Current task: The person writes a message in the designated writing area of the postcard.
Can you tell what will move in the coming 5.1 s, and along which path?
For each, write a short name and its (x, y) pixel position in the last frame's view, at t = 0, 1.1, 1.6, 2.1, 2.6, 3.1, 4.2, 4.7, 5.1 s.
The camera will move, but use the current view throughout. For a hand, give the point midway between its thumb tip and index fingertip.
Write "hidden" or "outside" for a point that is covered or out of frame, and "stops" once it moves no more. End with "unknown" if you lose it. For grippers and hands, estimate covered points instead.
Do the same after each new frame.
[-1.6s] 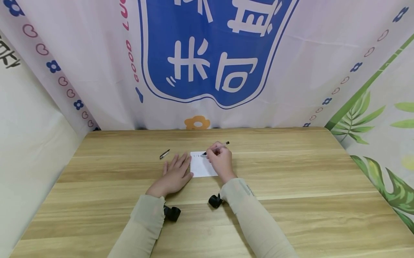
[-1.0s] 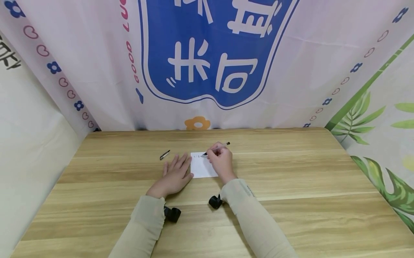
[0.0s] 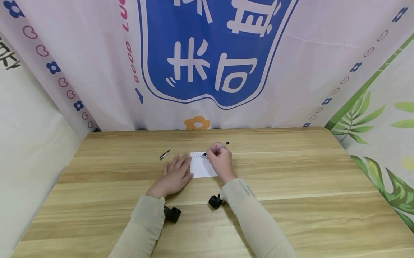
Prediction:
clear pen with black grip: (215, 149) (220, 147) (229, 147) (235, 151) (235, 153) stops
right hand: (203, 151) (206, 147) (216, 145) (225, 149) (224, 152) (223, 151) stops

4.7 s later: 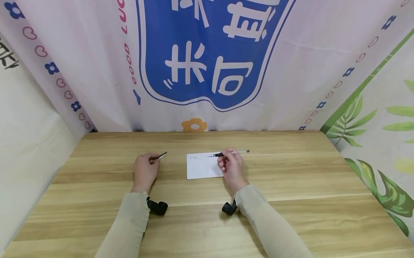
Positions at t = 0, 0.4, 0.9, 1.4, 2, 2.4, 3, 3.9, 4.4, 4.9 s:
clear pen with black grip: (229, 153) (228, 154) (229, 154) (228, 154) (223, 155) (221, 157) (219, 157) (218, 159) (214, 159) (205, 165)
clear pen cap with black clip: (161, 156) (167, 153) (178, 154) (192, 158) (198, 160) (199, 160) (200, 161) (199, 161) (194, 159) (188, 156)
left hand: (154, 157) (159, 155) (171, 155) (181, 159) (187, 162) (188, 161) (190, 160) (190, 161) (185, 156) (179, 153)
right hand: (217, 152) (217, 153) (217, 153) (216, 153) (209, 154) (207, 155) (207, 157) (207, 158) (202, 159) (198, 161)

